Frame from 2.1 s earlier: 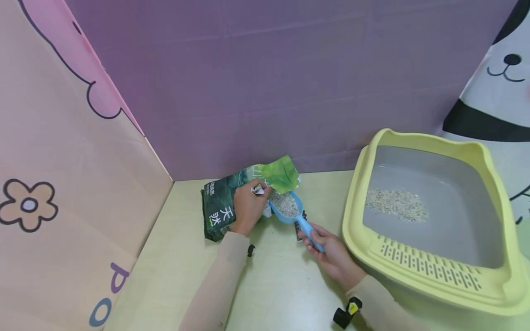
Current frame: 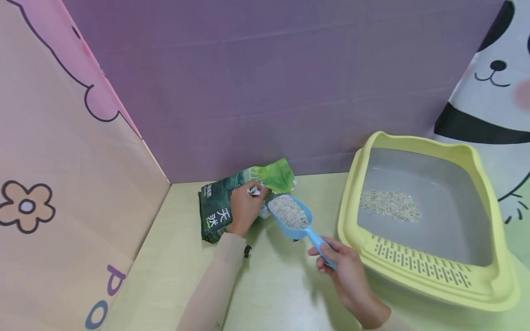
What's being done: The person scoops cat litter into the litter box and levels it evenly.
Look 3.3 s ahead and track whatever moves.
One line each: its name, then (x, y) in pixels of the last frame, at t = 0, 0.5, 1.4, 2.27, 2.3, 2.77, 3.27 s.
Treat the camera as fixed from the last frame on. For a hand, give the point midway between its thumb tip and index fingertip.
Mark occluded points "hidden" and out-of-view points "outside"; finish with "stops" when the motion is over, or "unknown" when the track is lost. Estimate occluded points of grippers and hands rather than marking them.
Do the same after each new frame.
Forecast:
blue plastic litter scoop: (297, 223) (323, 199) (343, 171) (379, 160) (380, 160) (403, 158) (413, 163)
right hand: (318, 240) (341, 215) (369, 185) (408, 178) (410, 178) (433, 174) (439, 174)

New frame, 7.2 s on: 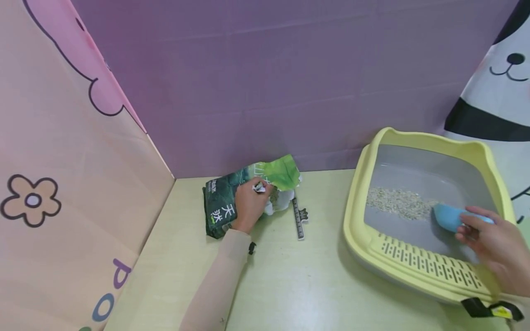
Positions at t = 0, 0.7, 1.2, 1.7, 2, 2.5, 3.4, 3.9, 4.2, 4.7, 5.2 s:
blue plastic litter scoop: (454, 218) (458, 214) (453, 217) (449, 213) (446, 211) (441, 209) (428, 206) (426, 204) (424, 200) (424, 193) (426, 189)

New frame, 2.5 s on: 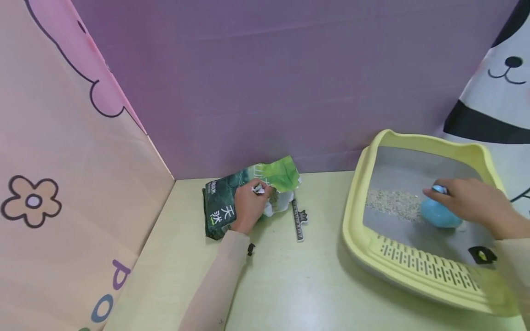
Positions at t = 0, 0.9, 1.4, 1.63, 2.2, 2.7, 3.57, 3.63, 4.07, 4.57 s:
blue plastic litter scoop: (440, 211) (427, 208) (425, 205) (423, 201) (423, 195) (425, 191) stops
right hand: (432, 192) (410, 188) (410, 188) (415, 183) (426, 177) (438, 172) (459, 166) (460, 166) stops

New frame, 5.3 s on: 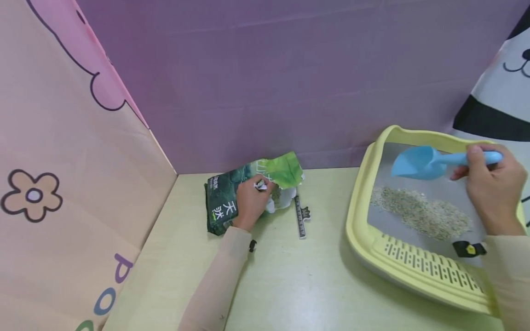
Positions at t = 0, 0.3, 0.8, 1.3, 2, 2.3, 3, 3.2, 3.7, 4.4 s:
blue plastic litter scoop: (431, 163) (438, 148) (381, 168) (317, 201) (300, 201) (297, 200) (288, 197) stops
right hand: (471, 147) (475, 143) (418, 159) (333, 198) (312, 203) (308, 201) (299, 188) (299, 186) (303, 190) (303, 193)

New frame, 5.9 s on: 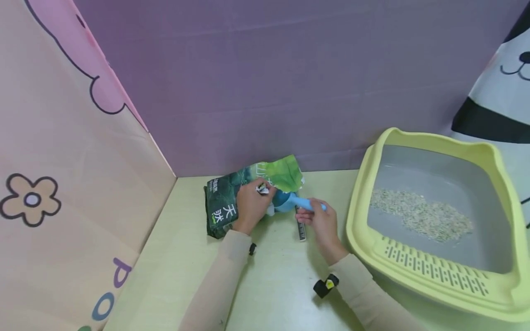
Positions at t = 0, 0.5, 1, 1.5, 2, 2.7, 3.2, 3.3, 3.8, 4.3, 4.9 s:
right hand: (310, 200) (310, 201) (304, 206) (291, 215) (291, 218) (295, 215) (295, 215) (295, 215) (299, 215) stops

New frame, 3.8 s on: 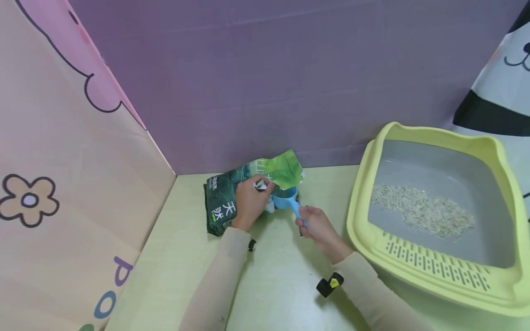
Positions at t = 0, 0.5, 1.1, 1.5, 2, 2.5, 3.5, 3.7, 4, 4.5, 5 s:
blue plastic litter scoop: (289, 200) (289, 199) (289, 199) (290, 201) (293, 205) (296, 210) (322, 203) (328, 195) (341, 178) (389, 151) (412, 153)
right hand: (299, 212) (299, 211) (299, 214) (301, 218) (306, 227) (313, 233) (336, 229) (344, 222) (360, 208) (407, 181) (430, 176)

